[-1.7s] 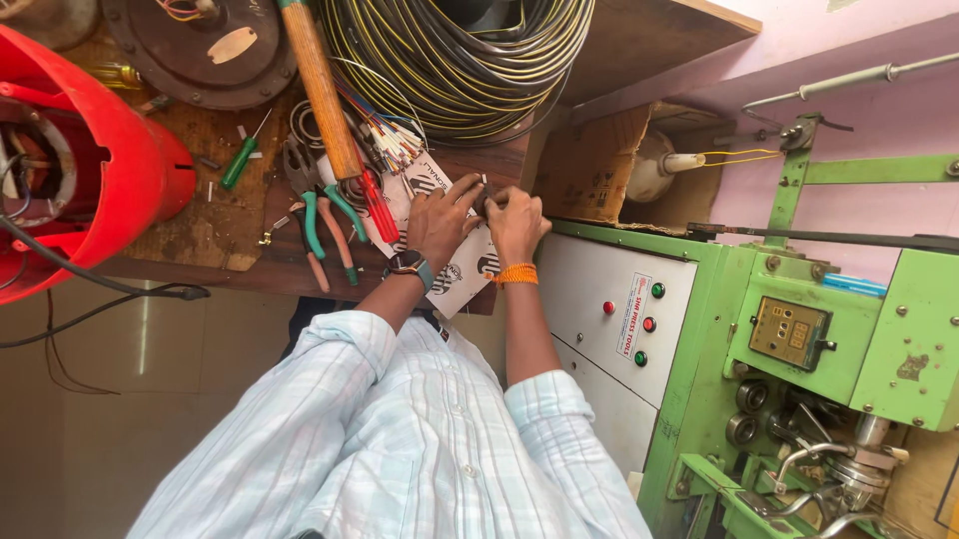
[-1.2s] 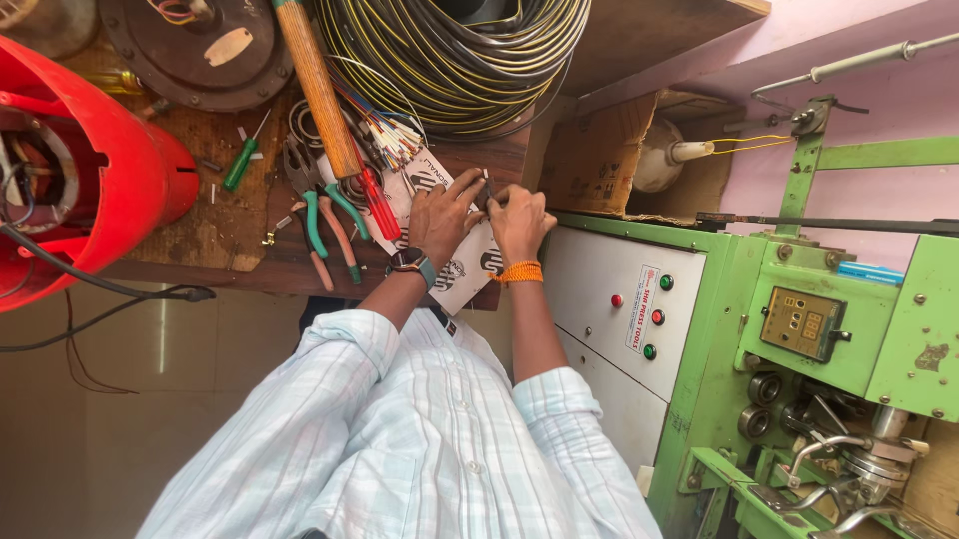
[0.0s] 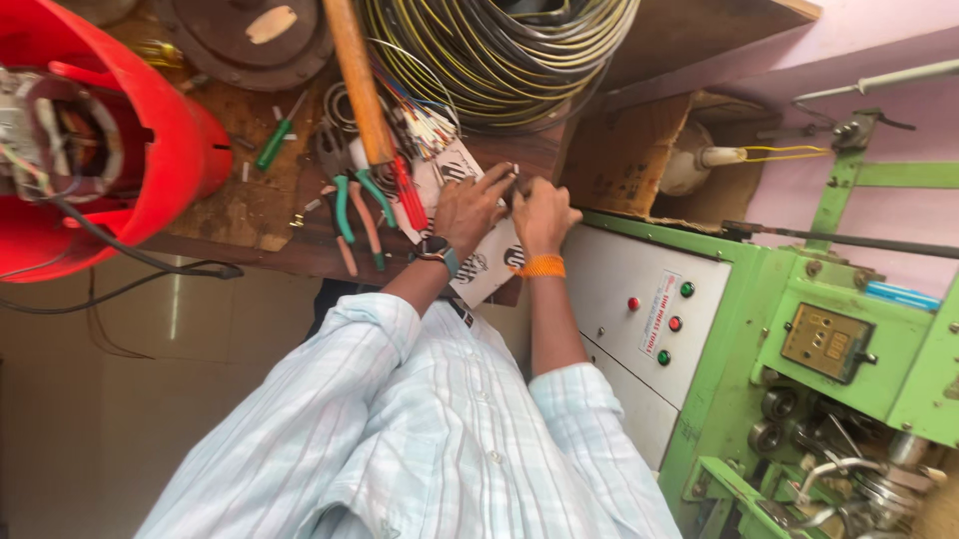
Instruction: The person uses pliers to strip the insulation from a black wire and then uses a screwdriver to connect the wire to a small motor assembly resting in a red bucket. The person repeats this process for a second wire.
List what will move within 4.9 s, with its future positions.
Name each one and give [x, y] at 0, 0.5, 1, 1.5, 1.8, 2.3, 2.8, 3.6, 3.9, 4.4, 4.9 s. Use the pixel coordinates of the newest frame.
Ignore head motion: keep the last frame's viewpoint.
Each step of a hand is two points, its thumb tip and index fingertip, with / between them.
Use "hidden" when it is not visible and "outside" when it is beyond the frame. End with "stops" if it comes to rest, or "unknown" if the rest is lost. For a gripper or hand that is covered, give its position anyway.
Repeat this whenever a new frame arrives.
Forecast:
small carbon brush with brass end: [520, 190] [545, 221] [527, 246] [531, 231] [532, 225] [540, 222] [526, 210] [520, 198] [521, 195] [527, 207] [526, 209]
left hand: [503, 213]/[510, 179] [508, 222]/[507, 183] [525, 237]/[538, 223] [520, 231]/[521, 223] [524, 225]/[523, 220] [529, 223]/[528, 204] [520, 200]/[531, 192] [502, 191]/[518, 181] [501, 190]/[522, 176] stops
right hand: [516, 198]/[525, 201] [552, 214]/[547, 214] [536, 231]/[519, 238] [546, 227]/[531, 224] [538, 230]/[540, 223] [542, 227]/[548, 223] [520, 212]/[529, 213] [516, 207]/[528, 207] stops

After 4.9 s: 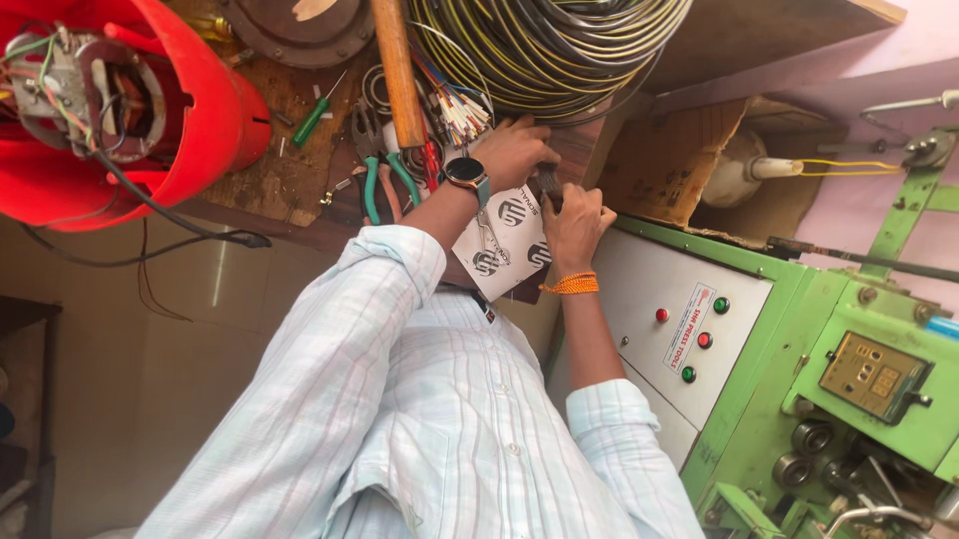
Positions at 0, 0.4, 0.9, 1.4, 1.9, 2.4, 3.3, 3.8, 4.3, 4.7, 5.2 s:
small carbon brush with brass end: [551, 196] [552, 175] [552, 179] [550, 183] [550, 189] [550, 188] [553, 191] [593, 202] [615, 256] [515, 262] [386, 269]
left hand: [530, 173]/[558, 162] [536, 171]/[560, 158] [529, 172]/[556, 159] [528, 174]/[553, 160] [530, 171]/[554, 158] [528, 170]/[553, 159] [529, 170]/[552, 157] [539, 174]/[547, 156] [526, 222]/[545, 233] [358, 304]/[390, 304] [129, 263]/[148, 251]
right hand: [543, 191]/[560, 194] [545, 186]/[560, 188] [546, 186]/[560, 189] [545, 184]/[556, 187] [547, 186]/[557, 189] [552, 191]/[559, 190] [546, 189]/[556, 189] [621, 191]/[613, 190] [639, 258]/[623, 246] [779, 519]/[763, 513] [396, 270]/[399, 259]

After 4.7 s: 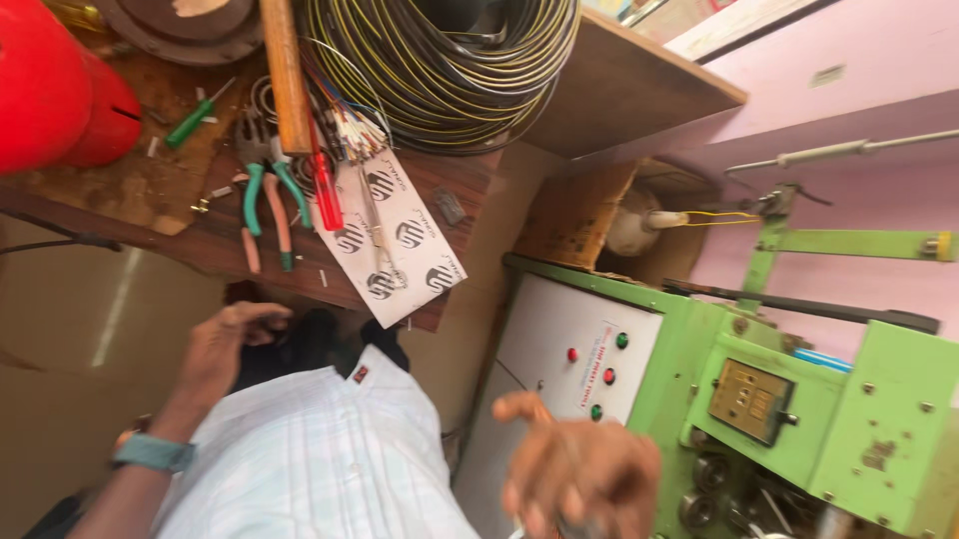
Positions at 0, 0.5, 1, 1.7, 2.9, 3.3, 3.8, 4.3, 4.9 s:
small carbon brush with brass end: [406, 272] [270, 269] outside outside outside outside outside outside outside
left hand: [245, 310]/[283, 314] outside outside outside outside outside outside outside outside
right hand: [596, 497]/[587, 495] [279, 268]/[285, 259] outside outside outside outside outside outside outside

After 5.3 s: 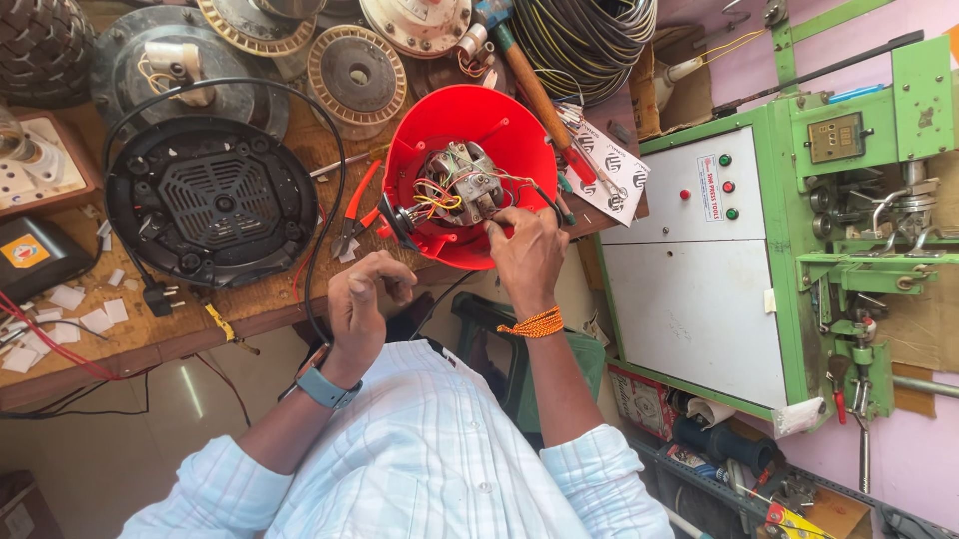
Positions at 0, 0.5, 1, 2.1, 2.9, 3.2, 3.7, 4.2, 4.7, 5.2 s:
left hand: [355, 282]/[409, 285] [361, 282]/[411, 285] [355, 279]/[406, 283] [368, 279]/[414, 282] [399, 252]/[435, 255] [386, 244]/[427, 247] [410, 237]/[445, 240] [422, 229]/[454, 231] [417, 220]/[449, 229] [440, 195]/[452, 218]
right hand: [488, 225]/[496, 221] [491, 228]/[499, 221] [493, 226]/[502, 226] [488, 230]/[498, 231] [485, 230]/[493, 227] [485, 231]/[494, 230] [485, 232]/[494, 232] [487, 233]/[493, 234] [480, 231]/[493, 229] [523, 245]/[524, 240]

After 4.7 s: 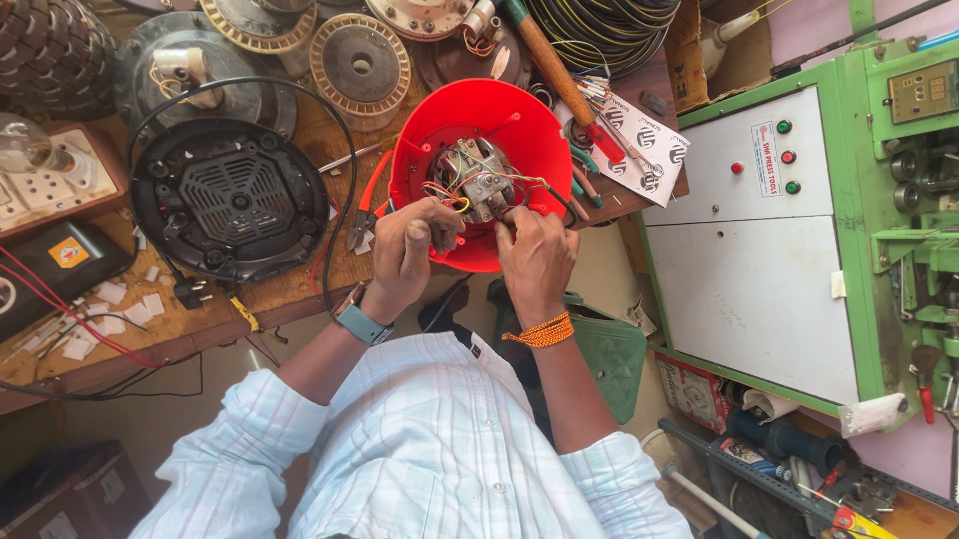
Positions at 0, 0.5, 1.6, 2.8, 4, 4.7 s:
green-handled screwdriver: hidden hidden [528, 135] [528, 135] hidden [604, 252]
left hand: [417, 224]/[457, 228] [442, 196]/[461, 217] [526, 203]/[524, 185] [522, 182]/[526, 168] [517, 205]/[517, 192] [524, 197]/[524, 182]
right hand: [497, 226]/[510, 223] [538, 241]/[540, 236] [610, 288]/[604, 286] [601, 263]/[595, 263] [517, 146]/[526, 135] [607, 254]/[611, 236]

